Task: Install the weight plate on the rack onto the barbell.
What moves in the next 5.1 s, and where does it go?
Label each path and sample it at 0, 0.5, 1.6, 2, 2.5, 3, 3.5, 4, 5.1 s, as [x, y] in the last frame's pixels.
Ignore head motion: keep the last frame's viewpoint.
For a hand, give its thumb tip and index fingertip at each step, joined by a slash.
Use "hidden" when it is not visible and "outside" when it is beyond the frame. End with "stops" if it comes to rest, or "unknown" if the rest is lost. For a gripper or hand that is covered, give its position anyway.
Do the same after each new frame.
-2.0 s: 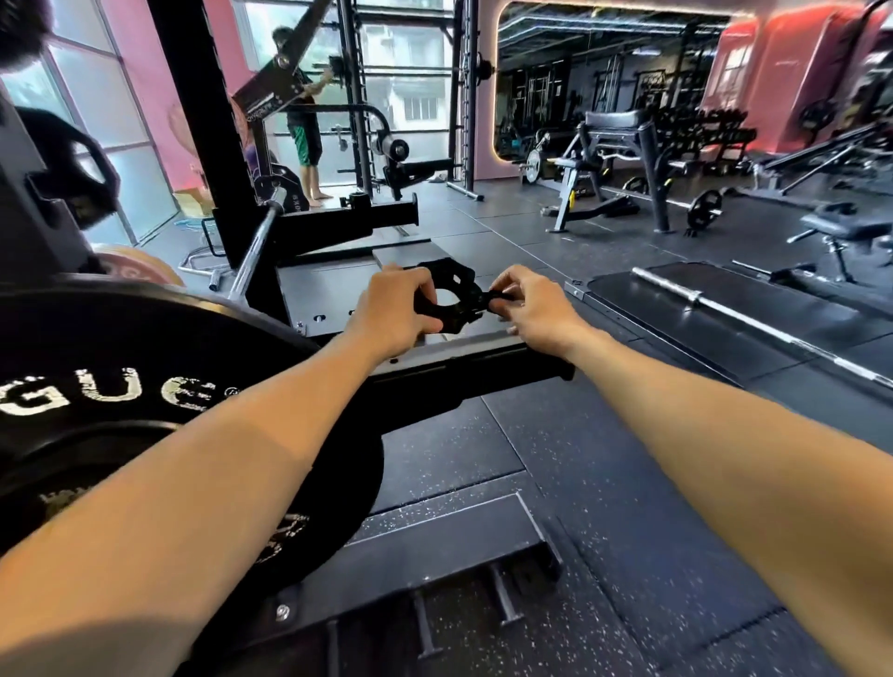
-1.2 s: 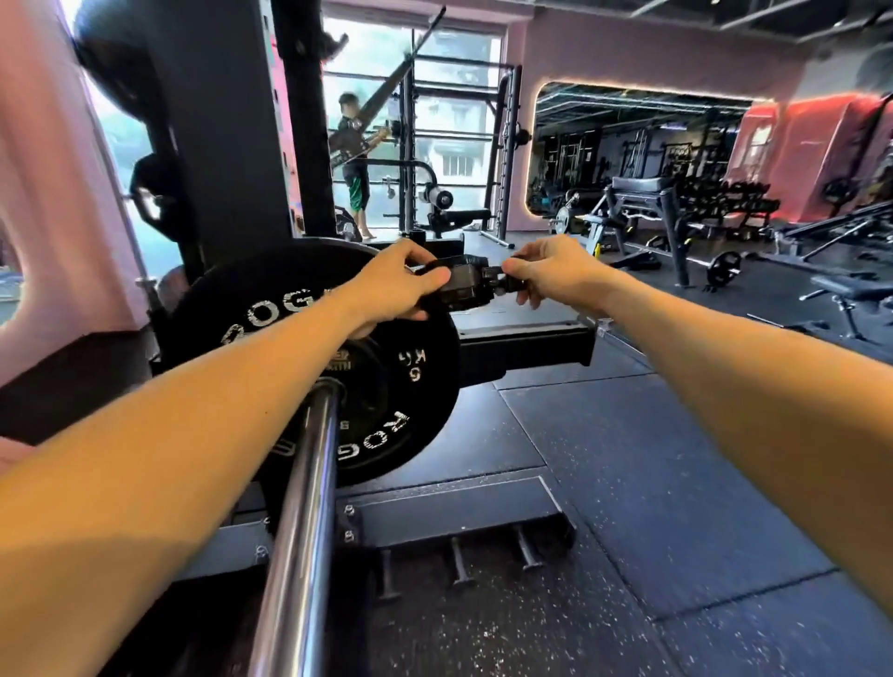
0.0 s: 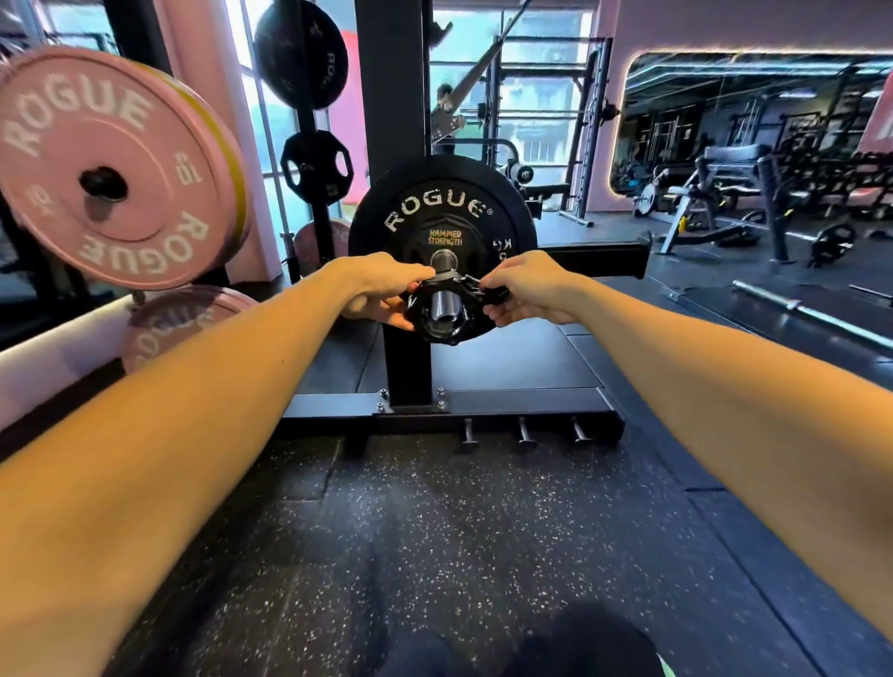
black barbell collar clamp: [445, 307] [441, 332] [448, 325] [448, 299] [447, 276] [445, 265] [444, 258] [444, 255] [440, 250]
left hand: [436, 275]/[429, 297] [432, 301]/[425, 319] [437, 298]/[432, 312] [445, 288]/[433, 301] [443, 269]/[430, 282] [437, 258]/[425, 274] [433, 252]/[419, 268] [432, 250]/[419, 267] [442, 239]/[447, 259]
right hand: [487, 286]/[484, 292] [481, 315]/[476, 320] [487, 309]/[487, 314] [476, 290]/[483, 294] [466, 256]/[470, 266] [473, 271]/[470, 270] [464, 258]/[466, 261] [463, 243]/[464, 257] [446, 243]/[455, 251]

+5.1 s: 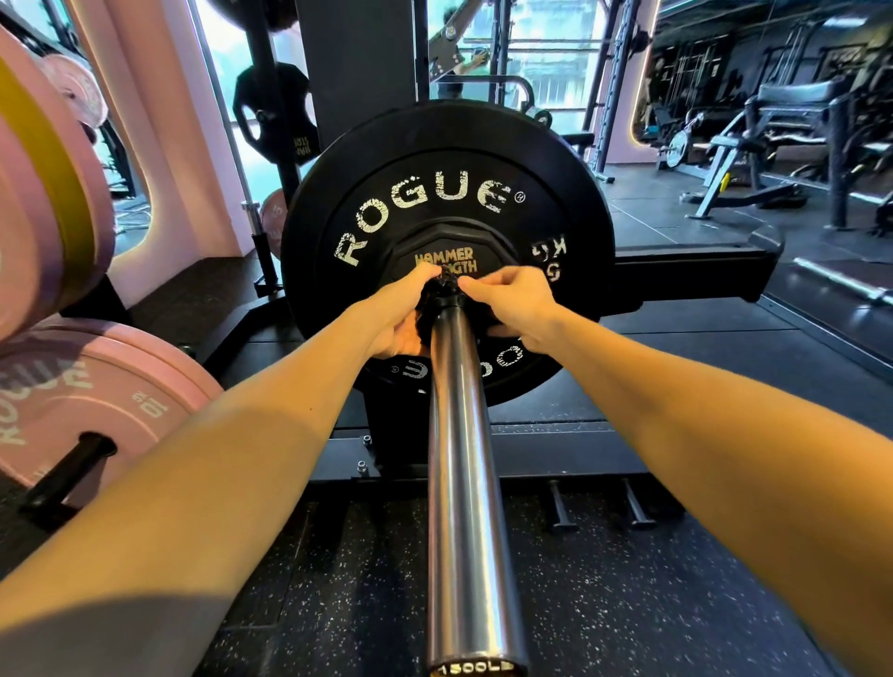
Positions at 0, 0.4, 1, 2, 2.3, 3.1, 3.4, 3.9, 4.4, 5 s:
left hand: [450, 272]/[458, 307] [450, 272]/[460, 323] [446, 281]/[437, 329] [457, 383]/[426, 310] [710, 503]/[601, 256] unknown
right hand: [456, 279]/[474, 293] [469, 285]/[463, 315] [471, 283]/[467, 313] [560, 381]/[568, 310] [871, 487]/outside unknown

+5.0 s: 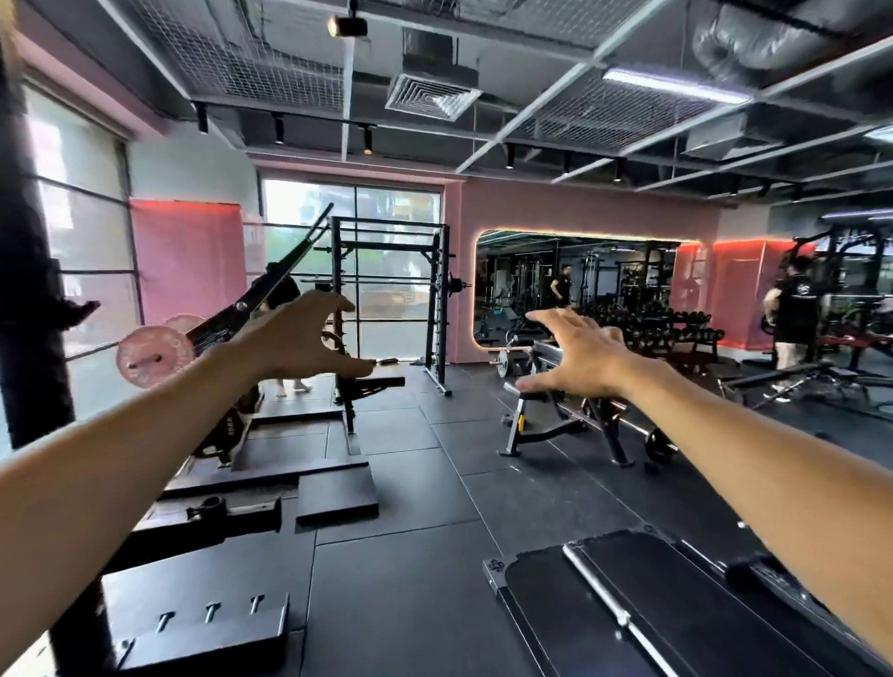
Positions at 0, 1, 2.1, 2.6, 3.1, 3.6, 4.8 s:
left hand: [384, 369]/[359, 305] [365, 317]/[343, 299] [277, 302]/[259, 289] [234, 297]/[215, 285] [174, 297]/[155, 285] [116, 295]/[94, 284] outside
right hand: [512, 382]/[526, 311] [409, 320]/[412, 295] [309, 303]/[308, 287] [264, 299]/[259, 284] [203, 299]/[196, 285] [139, 298]/[128, 283] outside

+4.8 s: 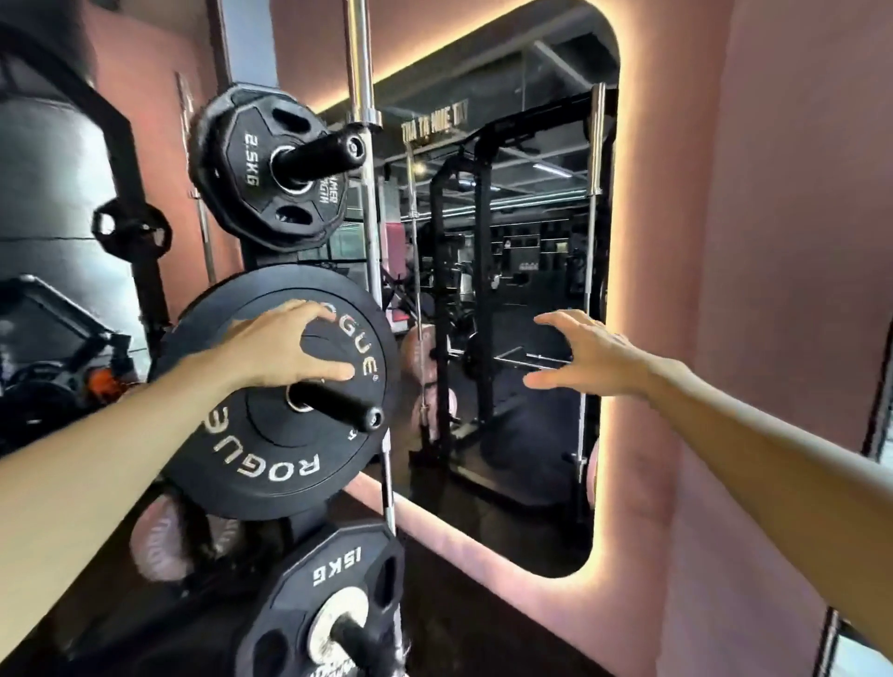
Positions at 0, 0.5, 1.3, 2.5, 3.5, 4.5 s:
black Rogue 5 kg bumper plate: [283, 395] [283, 395] [303, 384] [324, 390] [401, 428] outside
left hand: [359, 372]/[338, 319] [256, 357]/[200, 310] [240, 342]/[214, 336] [257, 325]/[214, 344] [320, 327]/[260, 360] unknown
right hand: [519, 377]/[529, 314] [392, 339]/[392, 295] [342, 328]/[356, 316] [377, 327]/[380, 315] [457, 302]/[461, 326] [169, 348]/[256, 388]

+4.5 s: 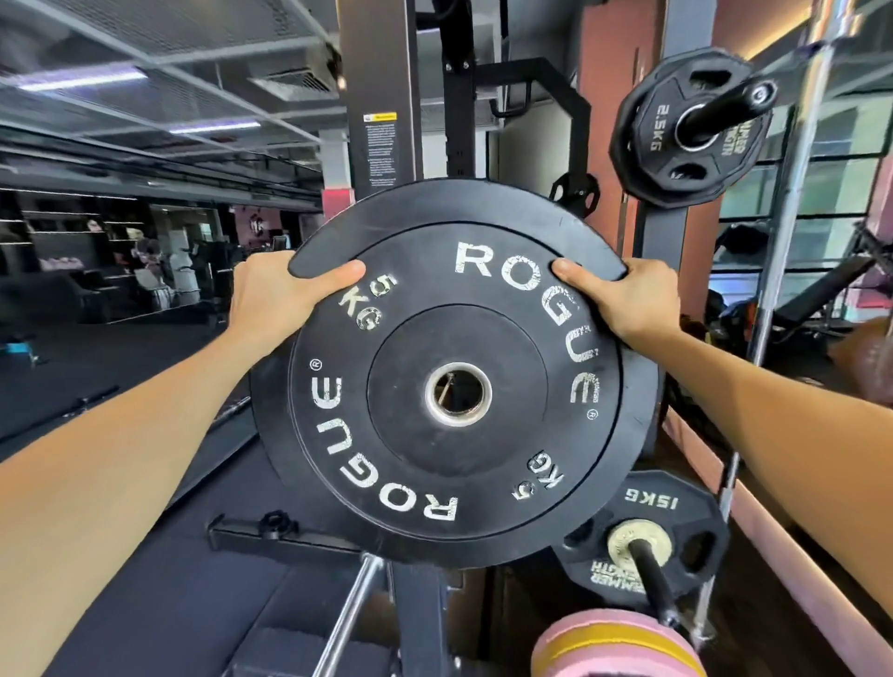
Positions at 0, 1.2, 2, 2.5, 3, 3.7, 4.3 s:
black Rogue 5 kg bumper plate: [456, 384] [336, 458] [253, 674] outside outside outside outside
left hand: [360, 261]/[329, 291] [265, 375]/[248, 384] [175, 592]/[149, 615] outside outside outside outside
right hand: [556, 261]/[597, 297] [388, 385]/[433, 397] [295, 621]/[372, 585] outside outside outside outside

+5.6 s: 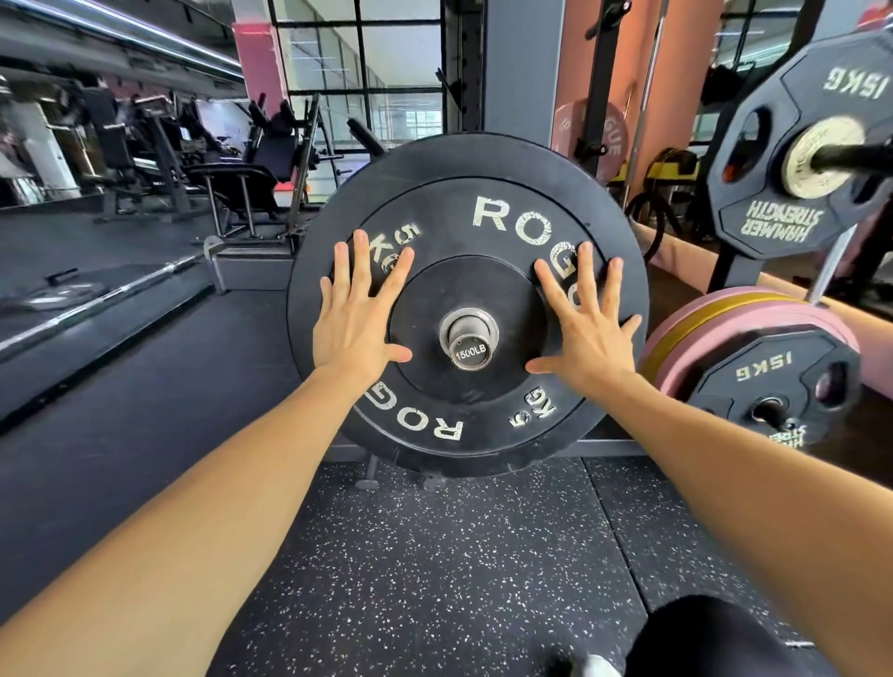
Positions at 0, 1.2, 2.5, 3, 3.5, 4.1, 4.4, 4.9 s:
black Rogue 5 kg bumper plate: [469, 318] [465, 281] [462, 252] [462, 250] [456, 251] [456, 251] [456, 251] hidden
left hand: [411, 352]/[401, 246] [416, 306]/[410, 226] [420, 272]/[415, 213] [430, 274]/[424, 225] [473, 217]/[454, 194] outside outside outside
right hand: [526, 374]/[543, 264] [511, 320]/[512, 234] [501, 277]/[498, 217] [488, 282]/[499, 231] [523, 229]/[536, 209] outside outside outside

